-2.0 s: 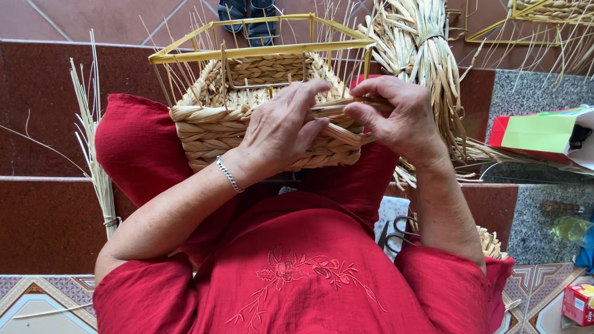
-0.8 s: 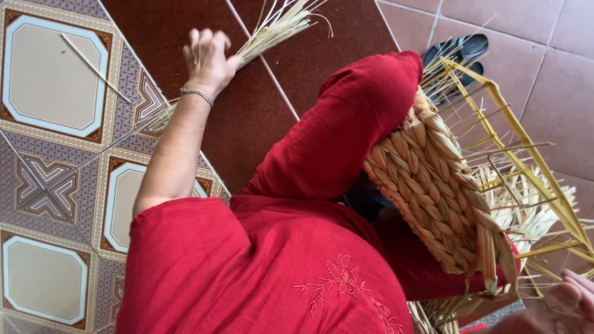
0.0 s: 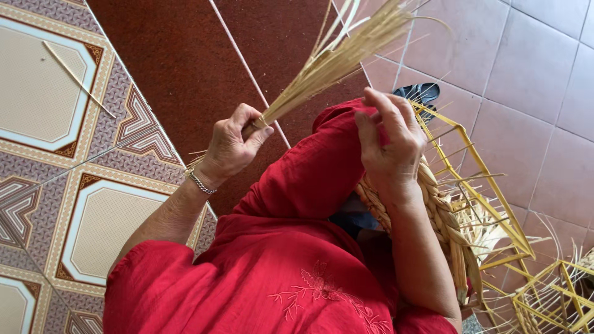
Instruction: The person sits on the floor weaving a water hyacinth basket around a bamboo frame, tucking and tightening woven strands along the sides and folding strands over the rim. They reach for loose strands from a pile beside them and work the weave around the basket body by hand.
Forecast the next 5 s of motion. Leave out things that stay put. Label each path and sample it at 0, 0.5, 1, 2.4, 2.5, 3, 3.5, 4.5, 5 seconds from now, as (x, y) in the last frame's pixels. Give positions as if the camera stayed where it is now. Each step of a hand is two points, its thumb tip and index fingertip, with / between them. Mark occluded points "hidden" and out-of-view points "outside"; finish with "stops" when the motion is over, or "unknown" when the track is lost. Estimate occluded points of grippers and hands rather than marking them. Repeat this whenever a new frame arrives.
woven water hyacinth basket with yellow frame: (441, 218) (441, 218) (441, 218) (441, 218) (441, 218) (441, 218) (441, 218) (423, 228) (417, 224)
tied bundle of thin pale strips: (302, 85) (241, 81) (206, 117) stops
single thin pale strip: (79, 81) (79, 81) hidden (347, 242) (336, 261) (345, 248) (361, 220) (374, 192) hidden
left hand: (271, 126)/(261, 120) (232, 111)/(222, 114) (111, 91)/(106, 88) (366, 261)/(402, 230) (366, 274)/(401, 253) (392, 280)/(425, 245) (399, 271)/(410, 263) (424, 254)/(427, 250) (430, 246)/(433, 241)
right hand: (360, 115)/(369, 94) (364, 96)/(364, 89) (420, 117)/(416, 110) (393, 269)/(404, 271) (392, 275)/(403, 276) (387, 287)/(391, 280) (386, 276)/(390, 270) (406, 279)/(431, 288) (410, 290)/(431, 288)

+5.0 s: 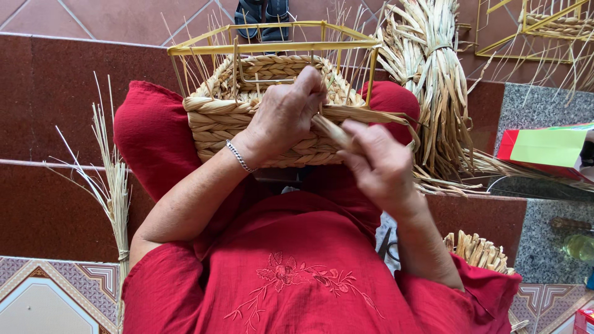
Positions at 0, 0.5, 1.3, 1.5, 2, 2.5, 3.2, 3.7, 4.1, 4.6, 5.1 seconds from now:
left hand: (322, 96)/(315, 91) (323, 98)/(321, 80) (330, 109)/(335, 87) (333, 104)/(343, 84) (352, 118)/(345, 104) (334, 127)/(335, 122) (348, 87)/(350, 60) (344, 126)/(357, 97) (354, 107)/(353, 98) (358, 81)/(346, 60) (349, 88)/(348, 73)
right hand: (344, 148)/(350, 127) (365, 124)/(371, 113) (373, 111)/(381, 113) (389, 115)/(391, 107) (391, 94)/(393, 82) (369, 103)/(385, 108) (363, 141)/(388, 109) (419, 130)/(423, 115) (412, 130)/(417, 123) (383, 72)/(387, 63) (364, 71)/(350, 52)

